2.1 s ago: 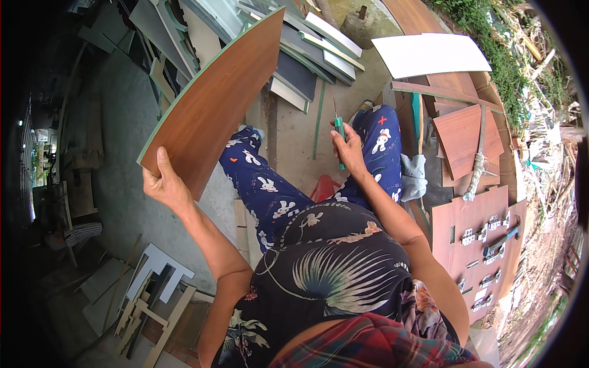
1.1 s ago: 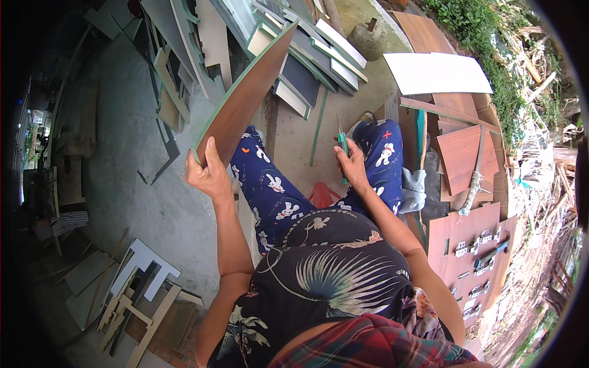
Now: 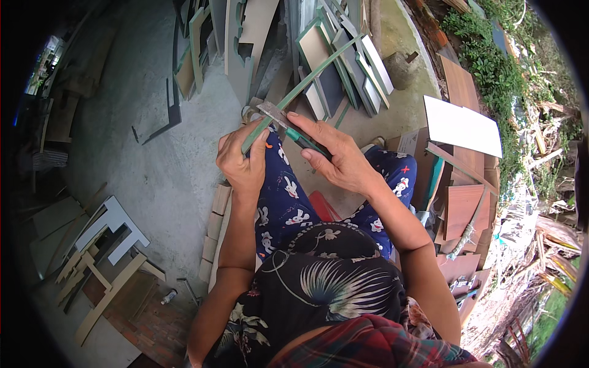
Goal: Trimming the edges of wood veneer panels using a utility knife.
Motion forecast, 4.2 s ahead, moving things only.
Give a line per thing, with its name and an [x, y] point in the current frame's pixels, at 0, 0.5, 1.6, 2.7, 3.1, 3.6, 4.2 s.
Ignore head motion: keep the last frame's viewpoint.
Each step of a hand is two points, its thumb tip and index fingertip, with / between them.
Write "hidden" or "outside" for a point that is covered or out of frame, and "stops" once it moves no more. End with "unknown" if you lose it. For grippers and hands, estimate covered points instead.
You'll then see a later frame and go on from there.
brown wood veneer panel with green edges: [296, 92] [300, 95] [300, 81] [295, 88] [295, 96] [292, 123] [299, 119]
green and black utility knife: [294, 132] [331, 99] [350, 65] [297, 128] [374, 77] [361, 126] [383, 81]
left hand: [262, 131]/[256, 122] [270, 133]/[264, 124] [256, 135]/[250, 126] [262, 135]/[257, 124] [270, 142]/[268, 126] [273, 172]/[289, 152] [276, 176]/[284, 160]
right hand: [305, 155]/[293, 115] [335, 121]/[336, 102] [350, 77]/[347, 53] [311, 140]/[296, 106] [367, 83]/[374, 73] [365, 134]/[368, 108] [381, 84]/[380, 75]

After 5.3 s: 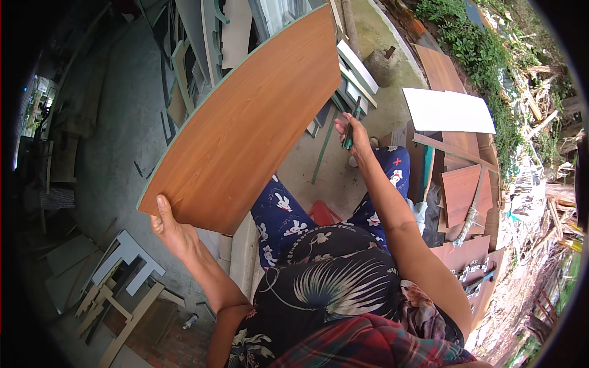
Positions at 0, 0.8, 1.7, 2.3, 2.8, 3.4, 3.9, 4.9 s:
brown wood veneer panel with green edges: [248, 129] [287, 159] [315, 70] [295, 152] [314, 161] [325, 159] [329, 156] [330, 156]
green and black utility knife: [352, 127] [366, 133] [436, 91] [347, 129] [352, 144] [362, 145] [357, 147] [359, 143]
left hand: [158, 200]/[160, 189] [207, 190]/[210, 189] [197, 109]/[175, 110] [229, 132]/[229, 126] [290, 176]/[285, 161] [324, 154]/[319, 148] [328, 147]/[323, 143] [328, 147]/[323, 144]
right hand: [349, 115]/[343, 115] [350, 130]/[353, 131] [412, 67]/[406, 71] [332, 130]/[336, 130] [342, 147]/[344, 141] [352, 147]/[357, 138] [354, 155]/[363, 138] [354, 149]/[360, 134]

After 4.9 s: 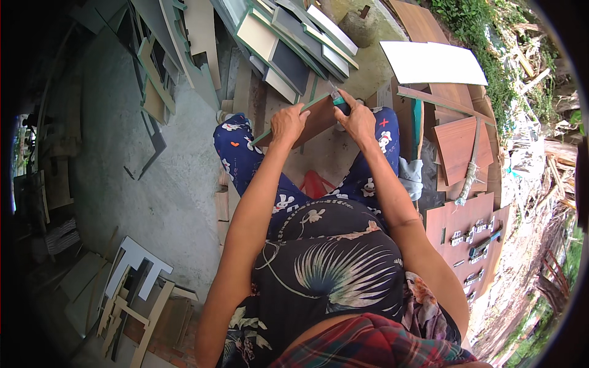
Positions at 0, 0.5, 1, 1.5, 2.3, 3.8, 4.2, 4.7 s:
brown wood veneer panel with green edges: [311, 121] [314, 118] [320, 115] [318, 114] [312, 114] [301, 117] [294, 120] [293, 125]
left hand: [307, 112]/[303, 109] [311, 113]/[305, 110] [316, 112]/[310, 110] [314, 109]/[307, 107] [307, 107]/[301, 104] [296, 104]/[289, 102] [290, 105]/[283, 104] [287, 112]/[282, 109]
right hand: [336, 111]/[340, 94] [334, 106]/[342, 92] [338, 102]/[346, 91] [335, 98]/[341, 86] [331, 96]/[334, 84] [324, 101]/[328, 80] [320, 101]/[320, 80] [321, 111]/[315, 93]

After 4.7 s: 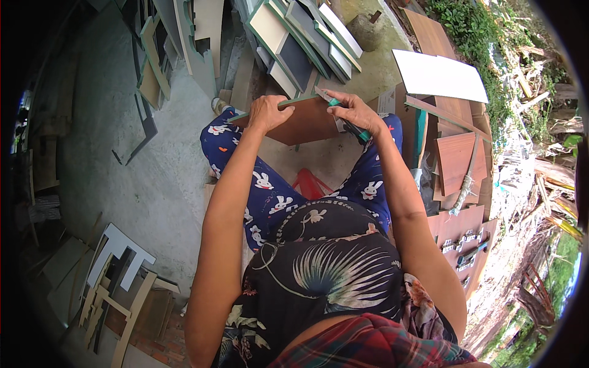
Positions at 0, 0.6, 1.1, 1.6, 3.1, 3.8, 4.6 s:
right hand: [329, 112]/[323, 92] [325, 114]/[323, 97] [325, 115]/[322, 97] [323, 116]/[321, 97] [333, 118]/[331, 99] [330, 110]/[337, 92] [325, 120]/[320, 99]

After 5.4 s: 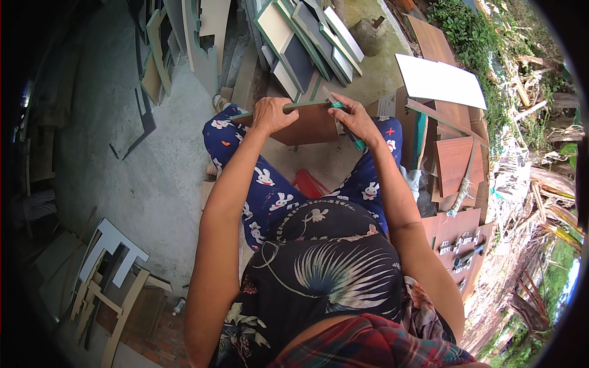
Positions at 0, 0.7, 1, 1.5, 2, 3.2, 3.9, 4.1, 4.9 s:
green and black utility knife: [342, 115] [349, 127] [353, 126] [355, 124] [348, 120] [347, 121] [346, 125] [346, 124] [342, 116]
right hand: [328, 115]/[326, 97] [336, 127]/[333, 101] [340, 127]/[337, 104] [345, 128]/[339, 107] [337, 121]/[341, 104] [335, 126]/[337, 106] [334, 125]/[340, 99] stops

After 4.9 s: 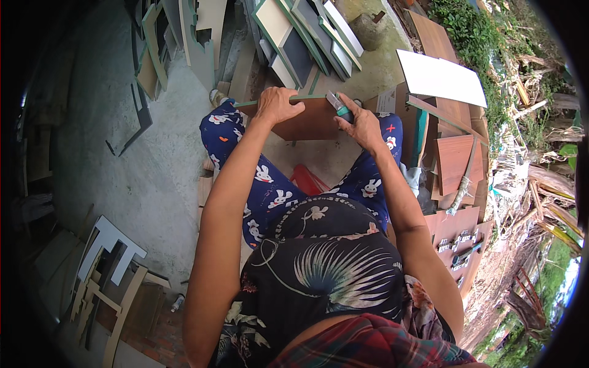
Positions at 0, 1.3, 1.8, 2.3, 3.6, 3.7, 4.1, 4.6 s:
right hand: [336, 120]/[341, 94] [333, 119]/[337, 96] [329, 113]/[339, 93] [332, 114]/[337, 94] [328, 117]/[332, 95] stops

